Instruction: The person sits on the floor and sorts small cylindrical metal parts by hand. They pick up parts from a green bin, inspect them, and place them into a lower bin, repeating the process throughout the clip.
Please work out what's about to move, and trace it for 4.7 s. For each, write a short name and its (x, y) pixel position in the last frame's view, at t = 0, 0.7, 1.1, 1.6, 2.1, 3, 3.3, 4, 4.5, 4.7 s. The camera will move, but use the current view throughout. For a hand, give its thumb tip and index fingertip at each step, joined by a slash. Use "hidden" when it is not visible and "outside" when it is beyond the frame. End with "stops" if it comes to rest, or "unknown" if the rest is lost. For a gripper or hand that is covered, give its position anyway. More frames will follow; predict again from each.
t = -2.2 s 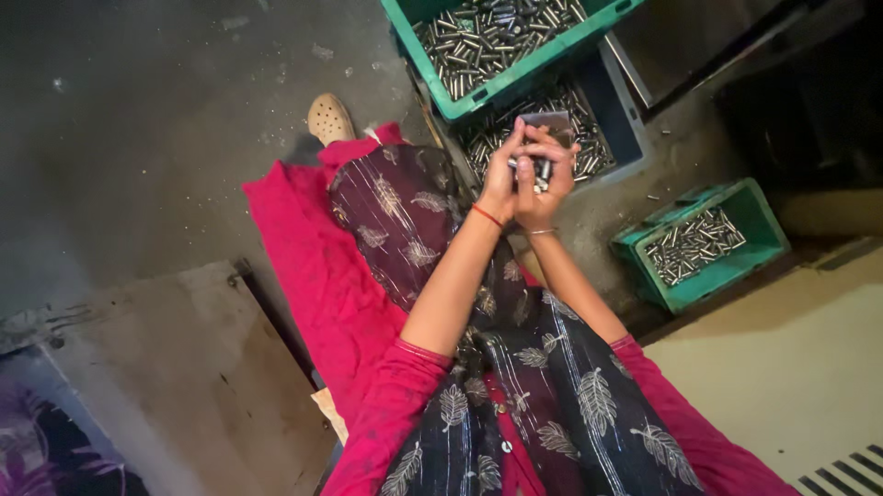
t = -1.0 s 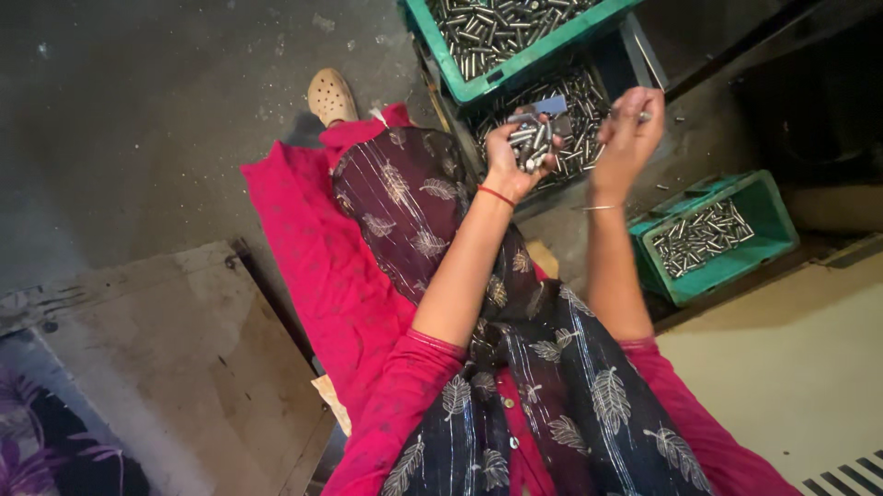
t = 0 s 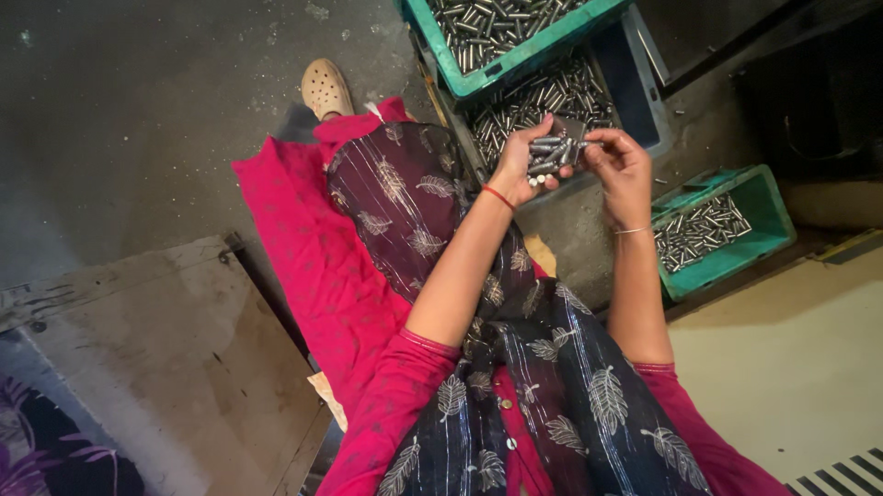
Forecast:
handful of metal pins: (550, 156) (543, 154) (530, 143) (537, 152) (545, 158) (530, 151) (540, 158) (528, 144) (536, 157) (539, 160)
flat metal gauge plate: (568, 131) (567, 133) (551, 117) (557, 121) (569, 136) (551, 123) (566, 135) (547, 122) (560, 132) (563, 136)
small steel pin: hidden hidden hidden (553, 139) (574, 149) hidden hidden hidden hidden hidden
small steel pin: hidden hidden hidden hidden hidden (592, 137) (572, 147) hidden hidden hidden
small steel pin: hidden hidden hidden hidden hidden hidden hidden (527, 163) (574, 142) (570, 146)
left hand: (547, 114)/(563, 138) (547, 111)/(562, 140) (525, 99)/(548, 120) (531, 107)/(551, 129) (549, 114)/(565, 145) (528, 107)/(547, 126) (545, 113)/(557, 141) (523, 104)/(537, 119) (536, 112)/(548, 134) (541, 115)/(554, 140)
right hand: (587, 149)/(589, 138) (580, 154)/(581, 142) (576, 171)/(589, 138) (577, 147)/(571, 134) (584, 150)/(582, 143) (596, 137)/(594, 123) (579, 153)/(587, 140) (537, 166)/(542, 150) (585, 143)/(586, 132) (579, 145)/(579, 139)

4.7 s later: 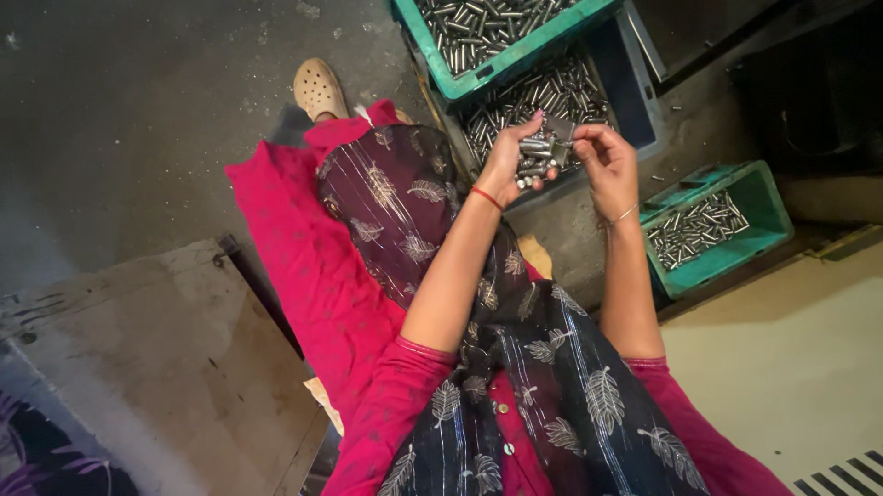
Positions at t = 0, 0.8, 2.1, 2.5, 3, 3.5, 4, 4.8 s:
flat metal gauge plate: (559, 134) (551, 126) (545, 121) (546, 123) (558, 132) (551, 124) stops
small steel pin: hidden (553, 137) (577, 154) hidden hidden hidden hidden hidden
small steel pin: hidden hidden hidden hidden hidden hidden (579, 135) (586, 152)
left hand: (536, 112)/(550, 137) (532, 111)/(546, 136) (523, 104)/(534, 129) (525, 106)/(535, 131) (537, 109)/(545, 136) (529, 107)/(539, 131) (533, 110)/(542, 133) (530, 107)/(546, 131)

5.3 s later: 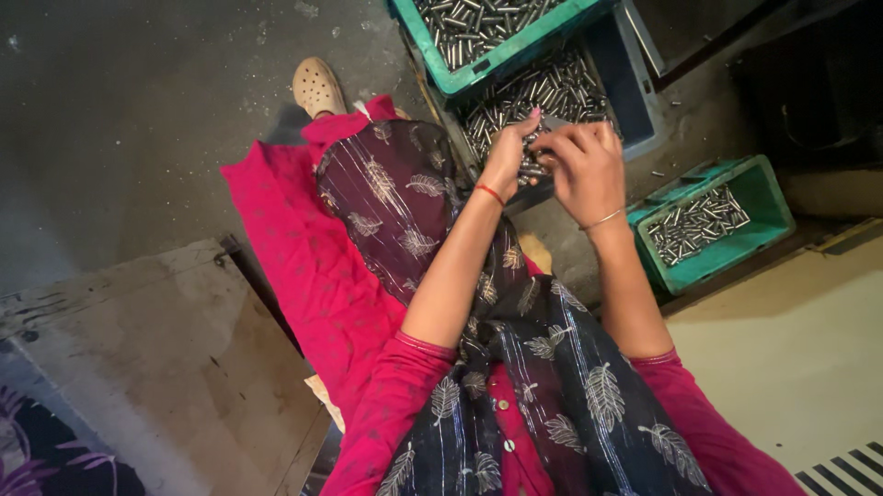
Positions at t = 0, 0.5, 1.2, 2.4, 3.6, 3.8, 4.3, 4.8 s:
small steel pin: hidden hidden hidden hidden (555, 147) (570, 134) (588, 157) hidden
right hand: (547, 156)/(542, 143) (575, 142)/(571, 131) (585, 148)/(584, 139) (584, 136)/(582, 122) (566, 144)/(563, 137) (582, 140)/(585, 128) (575, 163)/(589, 150) (575, 144)/(571, 132)

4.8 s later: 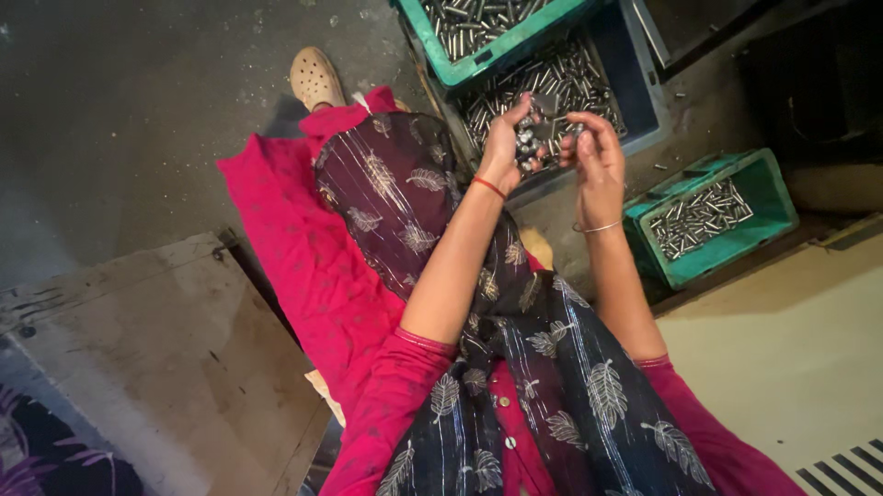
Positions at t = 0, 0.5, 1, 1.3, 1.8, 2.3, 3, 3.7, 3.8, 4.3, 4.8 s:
flat metal gauge plate: (546, 110) (559, 122) (561, 128) (536, 114) (554, 117) (562, 124) (549, 115) (544, 110) (545, 111) (548, 106) (551, 119)
left hand: (524, 94)/(534, 118) (542, 104)/(545, 131) (539, 103)/(541, 131) (521, 89)/(531, 110) (534, 98)/(542, 121) (542, 103)/(547, 124) (528, 101)/(536, 123) (523, 98)/(533, 120) (525, 97)/(536, 114) (529, 97)/(540, 99) (535, 100)/(541, 126)
right hand: (577, 137)/(574, 125) (570, 138)/(574, 131) (581, 144)/(578, 133) (559, 167)/(561, 146) (579, 131)/(581, 116) (574, 140)/(572, 132) (580, 132)/(576, 128) (567, 156)/(575, 140) (548, 165)/(557, 148) (531, 155)/(535, 143) (588, 117)/(575, 117)

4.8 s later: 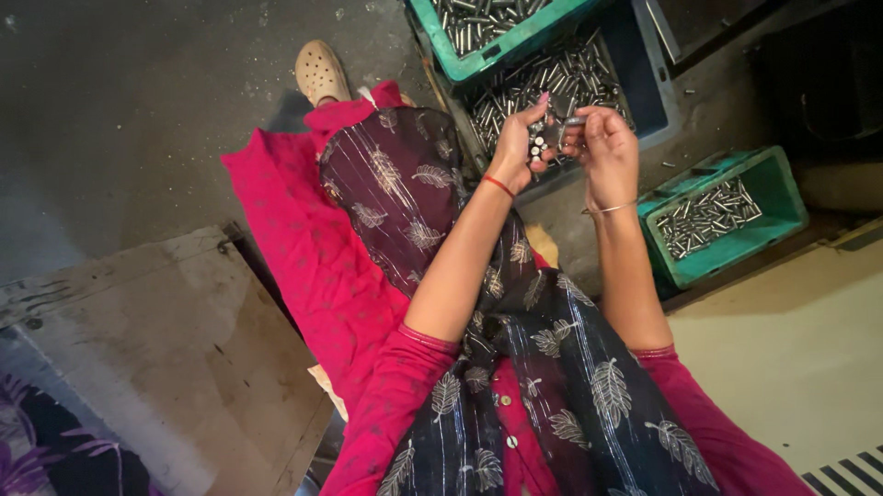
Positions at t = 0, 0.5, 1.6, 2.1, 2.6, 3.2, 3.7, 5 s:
handful of metal pins: (537, 142) (539, 140) (521, 133) (522, 128) (534, 139) (543, 144) (536, 145) (534, 133)
flat metal gauge plate: (557, 114) (565, 118) (536, 104) (531, 99) (558, 114) (570, 122) (570, 112) (555, 102)
small steel pin: (574, 121) (572, 126) (575, 157) hidden hidden hidden hidden hidden
left hand: (542, 95)/(547, 121) (548, 96)/(552, 121) (518, 86)/(530, 102) (512, 87)/(525, 90) (544, 89)/(552, 114) (548, 96)/(555, 116) (545, 100)/(550, 117) (540, 85)/(546, 110)
right hand: (595, 113)/(582, 113) (574, 127)/(571, 118) (582, 157)/(574, 150) (536, 164)/(546, 154) (580, 129)/(577, 119) (585, 140)/(585, 130) (541, 140)/(548, 118) (587, 146)/(603, 135)

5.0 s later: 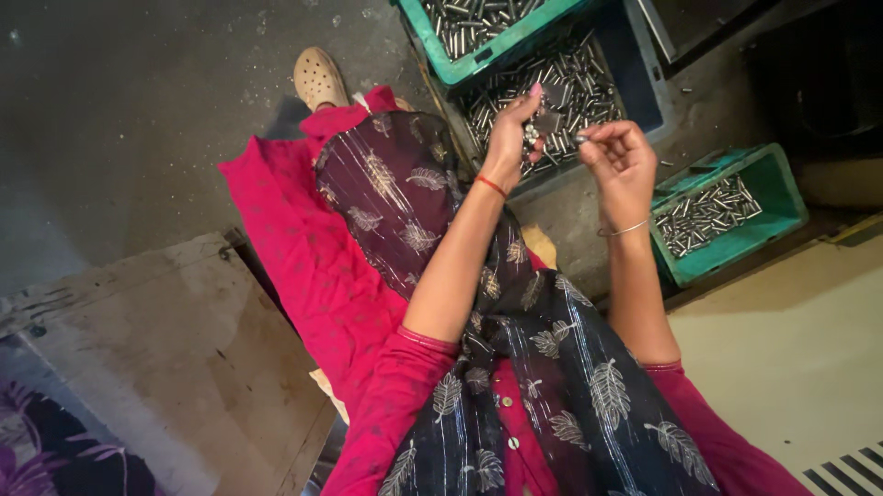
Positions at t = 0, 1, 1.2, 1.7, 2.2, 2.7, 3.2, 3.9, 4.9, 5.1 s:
flat metal gauge plate: (552, 103) (560, 104) (553, 101) (568, 123) (538, 104) (535, 105) (551, 118) (534, 111) (546, 120) (543, 122)
small steel pin: hidden hidden (540, 143) (570, 136) hidden hidden hidden hidden hidden hidden
left hand: (537, 87)/(543, 111) (538, 94)/(547, 110) (534, 94)/(544, 114) (556, 100)/(564, 121) (522, 90)/(539, 109) (520, 88)/(539, 104) (540, 92)/(555, 104) (517, 90)/(542, 106) (534, 88)/(555, 105) (531, 88)/(548, 103)
right hand: (584, 147)/(599, 135) (545, 153)/(548, 137) (549, 146)/(555, 136) (574, 142)/(582, 130) (540, 163)/(552, 137) (537, 151)/(543, 142) (573, 125)/(574, 113) (541, 153)/(539, 139) (562, 130)/(570, 122) (558, 131)/(562, 121)

